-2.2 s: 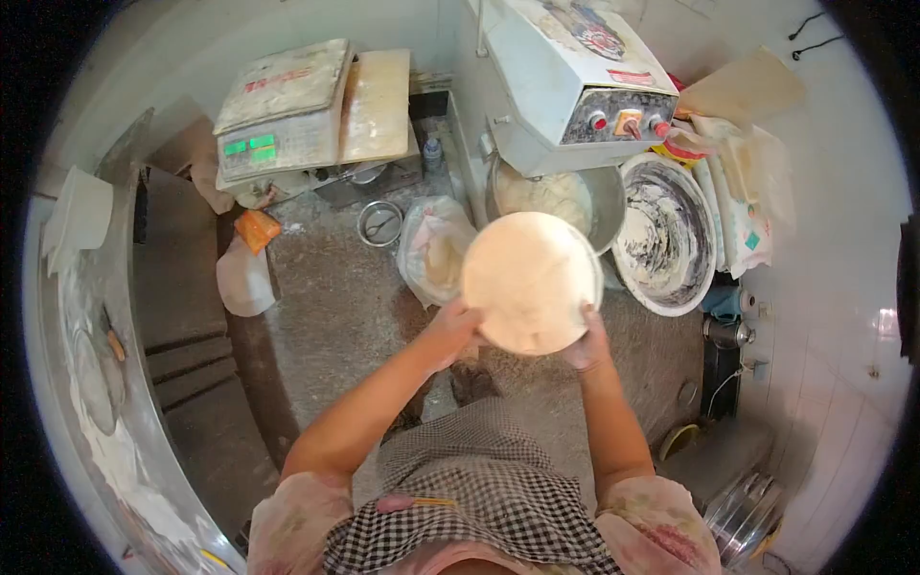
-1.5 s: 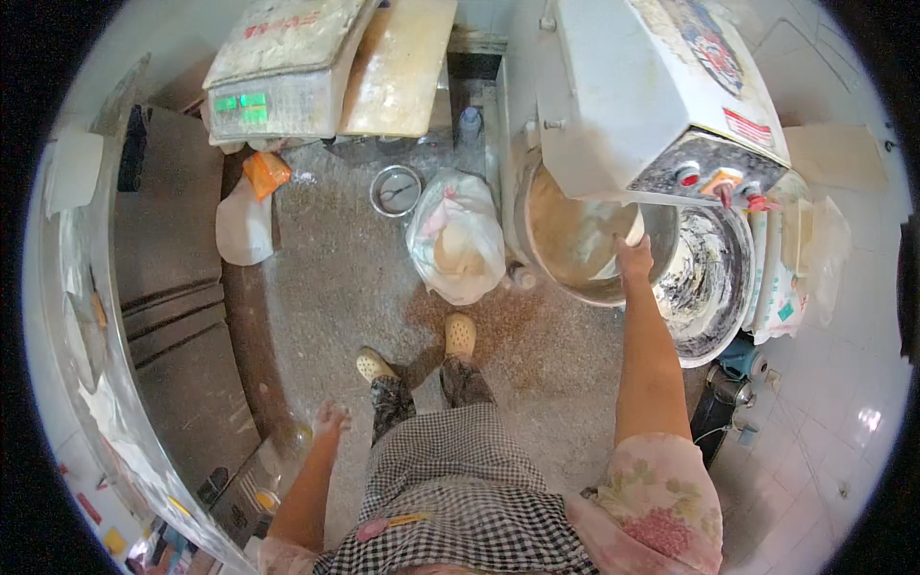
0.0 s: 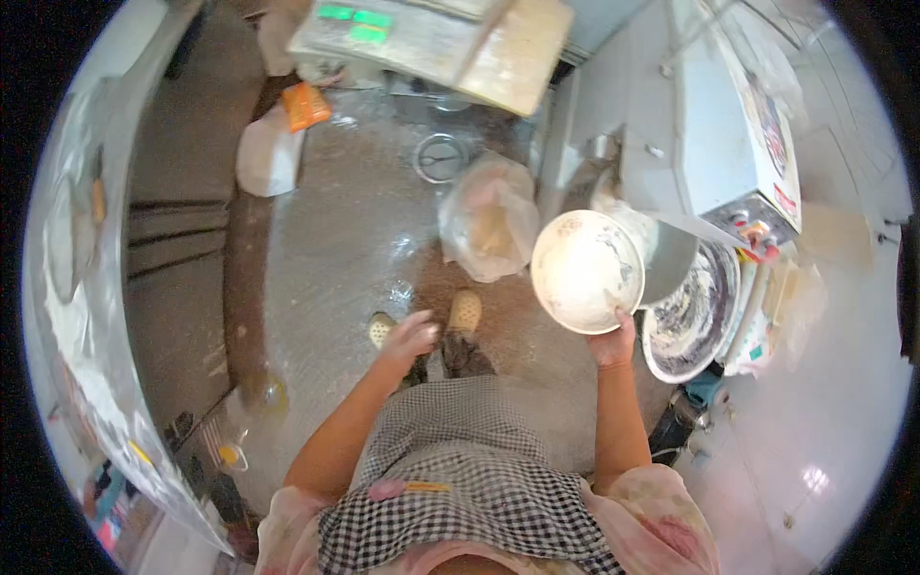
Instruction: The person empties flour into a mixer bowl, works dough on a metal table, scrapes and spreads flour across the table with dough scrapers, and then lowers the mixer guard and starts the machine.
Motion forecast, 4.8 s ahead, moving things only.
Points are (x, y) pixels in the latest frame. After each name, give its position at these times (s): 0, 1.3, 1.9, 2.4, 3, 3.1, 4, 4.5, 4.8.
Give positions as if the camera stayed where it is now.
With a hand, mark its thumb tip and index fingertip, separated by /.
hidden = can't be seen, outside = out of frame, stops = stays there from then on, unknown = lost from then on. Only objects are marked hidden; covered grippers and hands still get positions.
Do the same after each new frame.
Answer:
white printed flour sack: (487, 218) (487, 218) (491, 211) (488, 214) (447, 251) (442, 253) (301, 421) outside hidden
left hand: (431, 330)/(427, 313) (262, 342)/(273, 337) (369, 350)/(373, 351) (375, 349)/(381, 350) (392, 350)/(400, 350) (387, 357)/(395, 356) (351, 458)/(358, 455) outside/(247, 572) outside
right hand: (617, 307)/(610, 289) (477, 309)/(486, 298) (461, 254)/(464, 241) (452, 239)/(464, 232) (436, 272)/(442, 268) (436, 270)/(442, 267) (258, 467)/(262, 459) unknown

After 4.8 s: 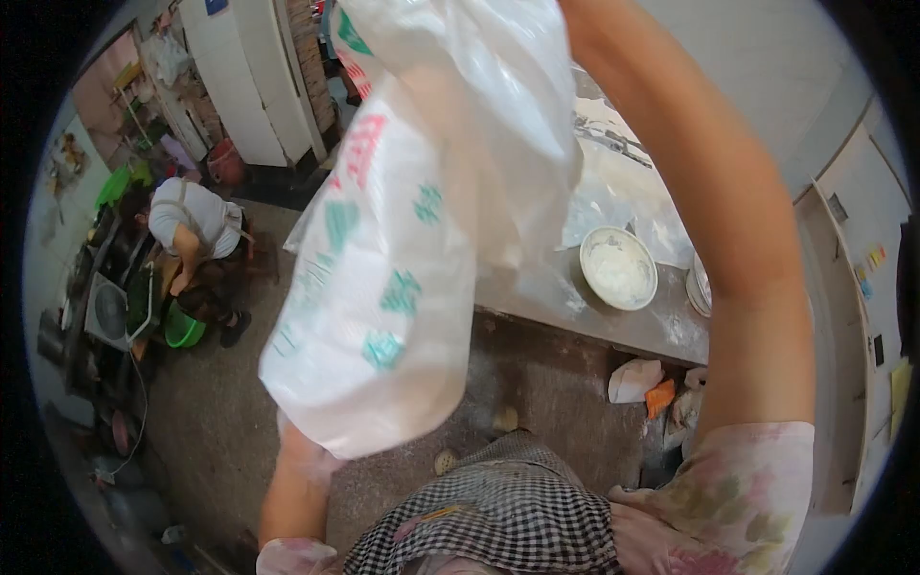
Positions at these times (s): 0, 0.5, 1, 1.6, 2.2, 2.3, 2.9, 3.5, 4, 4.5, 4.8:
white printed flour sack: (410, 230) (423, 126) (458, 141) (436, 184) stops
translucent plastic cover sheet: (625, 208) (625, 208) (625, 208) (625, 208) (625, 208) (625, 208) (606, 200) (604, 133) (601, 155) stops
patterned bowl of flour: (618, 269) (618, 269) (618, 269) (618, 269) (618, 269) (618, 269) (618, 269) (618, 269) (618, 269) (627, 274) (687, 295)
wooden-handled scraper: (716, 331) (716, 331) (716, 331) (716, 331) (716, 331) (716, 331) (716, 331) (716, 331) (716, 331) (708, 311) (732, 321)
left hand: (308, 373)/(328, 336) (330, 198)/(327, 183) (376, 128)/(378, 126) (396, 163)/(401, 164) (506, 187)/(491, 184) (565, 192)/(557, 189) (570, 226)/(569, 222) (592, 91)/(582, 83) (579, 180)/(563, 178) (606, 271)/(601, 276) (683, 278)/(678, 274)
right hand: outside (408, 17)/(406, 25) (488, 76)/(485, 85) (708, 323)/(700, 324) (737, 263)/(732, 261) (703, 265)/(702, 261) (684, 224)/(682, 222) (678, 134)/(678, 126) (699, 230)/(697, 216) (708, 307)/(705, 294) (735, 317)/(734, 307)

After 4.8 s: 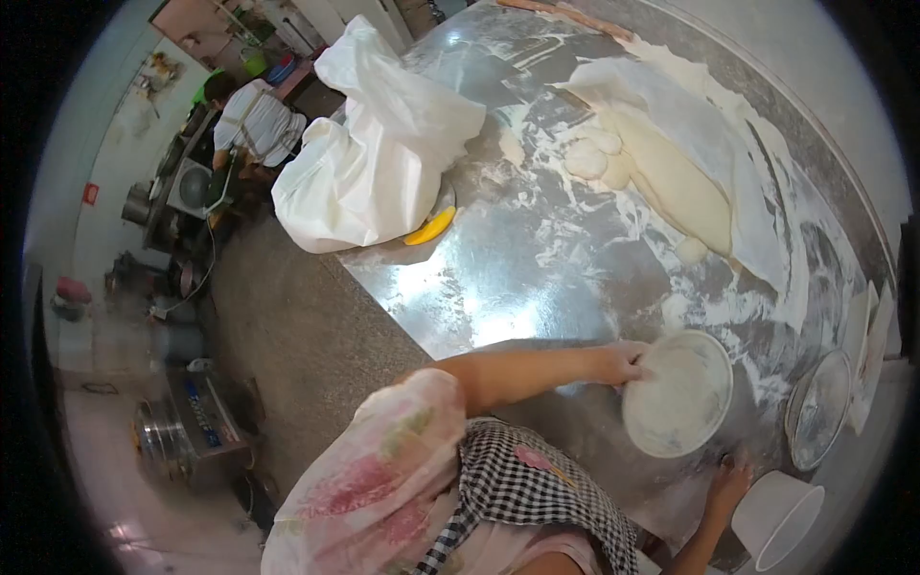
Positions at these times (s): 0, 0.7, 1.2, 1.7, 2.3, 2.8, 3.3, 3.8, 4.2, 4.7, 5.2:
patterned bowl of flour: (677, 392) (768, 415) stops
yellow-handled dough scraper: (430, 220) (451, 219) (660, 306) (780, 190) (743, 237) (675, 146) (617, 112) (664, 192) (715, 304) (703, 328) (699, 293)
large lump of dough: (661, 180) (661, 180) (661, 180) (661, 180) (660, 156) (636, 150) (613, 172) (609, 215) (589, 278) (598, 302) (585, 293)
left hand: (650, 377)/(661, 361) (442, 241)/(448, 216) (604, 257)/(615, 237) (636, 118)/(634, 102) (608, 102)/(599, 94) (595, 121)/(595, 121) (589, 102)/(584, 92) (593, 167)/(603, 163) (567, 196)/(561, 202) (599, 229)/(600, 223) (591, 229)/(596, 225)
right hand: (731, 463)/(742, 449) (691, 380)/(703, 358) (669, 325)/(670, 323) (787, 214)/(795, 210) (742, 245)/(746, 245) (662, 170)/(657, 166) (615, 142)/(613, 133) (665, 220)/(666, 211) (723, 317)/(729, 306) (713, 337)/(721, 335) (709, 296)/(717, 292)

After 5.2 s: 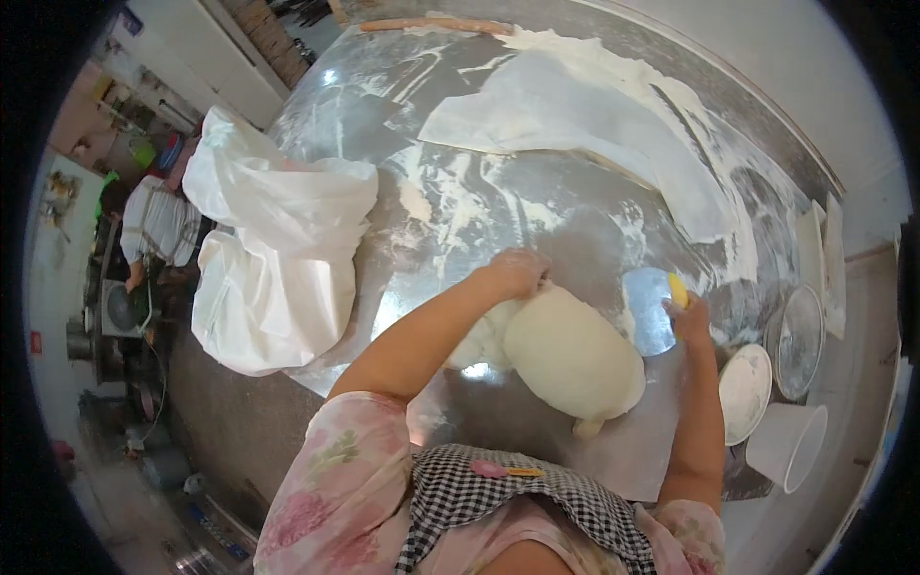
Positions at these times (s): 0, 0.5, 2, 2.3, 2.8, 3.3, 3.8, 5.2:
translucent plastic cover sheet: (582, 118) (582, 118) (753, 170) (788, 197) (795, 218) stops
yellow-handled dough scraper: (657, 306) (591, 251) (644, 294) (644, 294) (644, 294) (644, 294) (644, 294) (642, 111)
flour-dusted metal cleaver: hidden hidden (588, 112) (588, 112) (587, 117) (608, 176) (761, 241) (758, 289)
left hand: (538, 283)/(541, 275) (437, 236)/(437, 230) (445, 223)/(440, 227) (440, 226)/(432, 229) (438, 226)/(434, 230) (440, 224)/(434, 228) (440, 225)/(432, 226) (429, 226)/(426, 223)
right hand: (666, 301)/(673, 292) (606, 246)/(612, 237) (797, 217)/(799, 205) (777, 227)/(781, 212) (631, 156)/(627, 141) (628, 227)/(622, 213) (747, 270)/(754, 269) (652, 125)/(656, 115)

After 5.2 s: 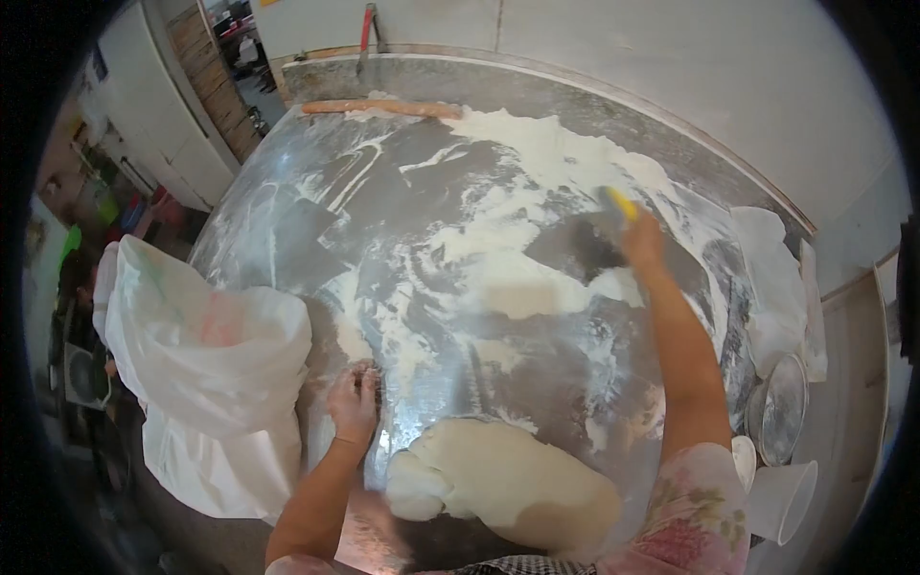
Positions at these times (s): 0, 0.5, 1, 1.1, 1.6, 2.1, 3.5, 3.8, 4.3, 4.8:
yellow-handled dough scraper: (611, 213) (460, 240) (704, 303) (638, 281) (429, 242) (681, 328) (649, 561) outside outside outside
left hand: (370, 377)/(367, 371) (365, 373)/(359, 365) (358, 372)/(354, 366) (357, 372)/(354, 365) (348, 369)/(349, 359) (363, 331)/(359, 312) (682, 552)/(683, 530) outside outside outside
right hand: (622, 225)/(625, 212) (486, 239)/(475, 221) (701, 314)/(711, 304) (654, 301)/(658, 290) (452, 240)/(440, 225) (688, 333)/(693, 323) (642, 562)/(653, 554) outside outside outside

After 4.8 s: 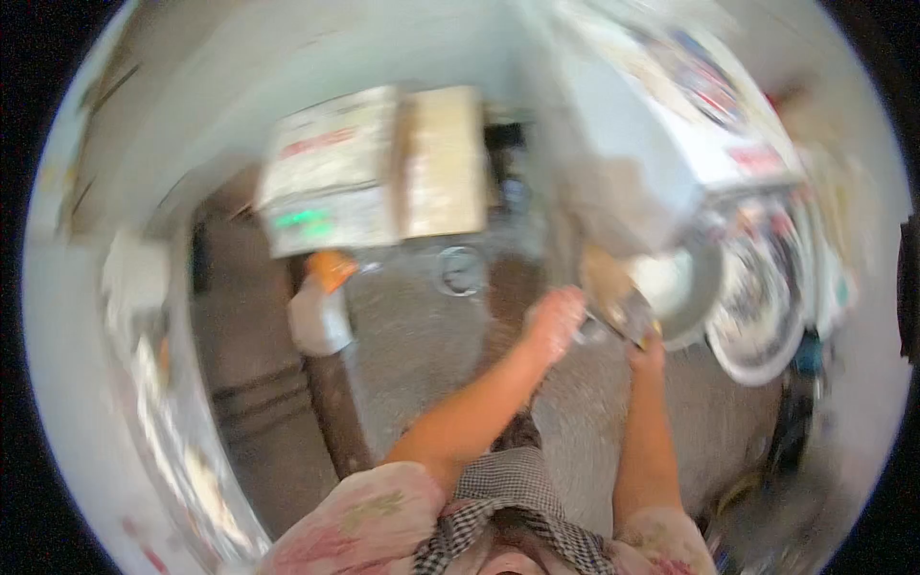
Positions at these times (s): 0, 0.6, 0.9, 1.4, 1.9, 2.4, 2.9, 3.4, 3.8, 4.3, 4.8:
white printed flour sack: outside outside outside outside outside outside (183, 509) (165, 474) (168, 488) (172, 488) (192, 499)
yellow-handled dough scraper: (632, 319) (316, 377) (218, 406) (203, 411) (191, 415) (191, 415) (191, 415) (191, 415) (191, 415) (191, 415) hidden
left hand: (570, 304)/(580, 300) (228, 444)/(226, 429) (236, 529)/(230, 517) outside outside outside outside/(170, 573) (137, 537)/(138, 536) (151, 555)/(154, 557) (151, 551)/(150, 554) (147, 532)/(145, 529)
right hand: (631, 338)/(643, 323) (321, 391)/(317, 373) (215, 408)/(218, 397) (177, 476)/(168, 468) outside outside (113, 475)/(112, 469) (105, 419)/(102, 417) (104, 445)/(100, 439) (116, 454)/(115, 452) (160, 527)/(162, 526)

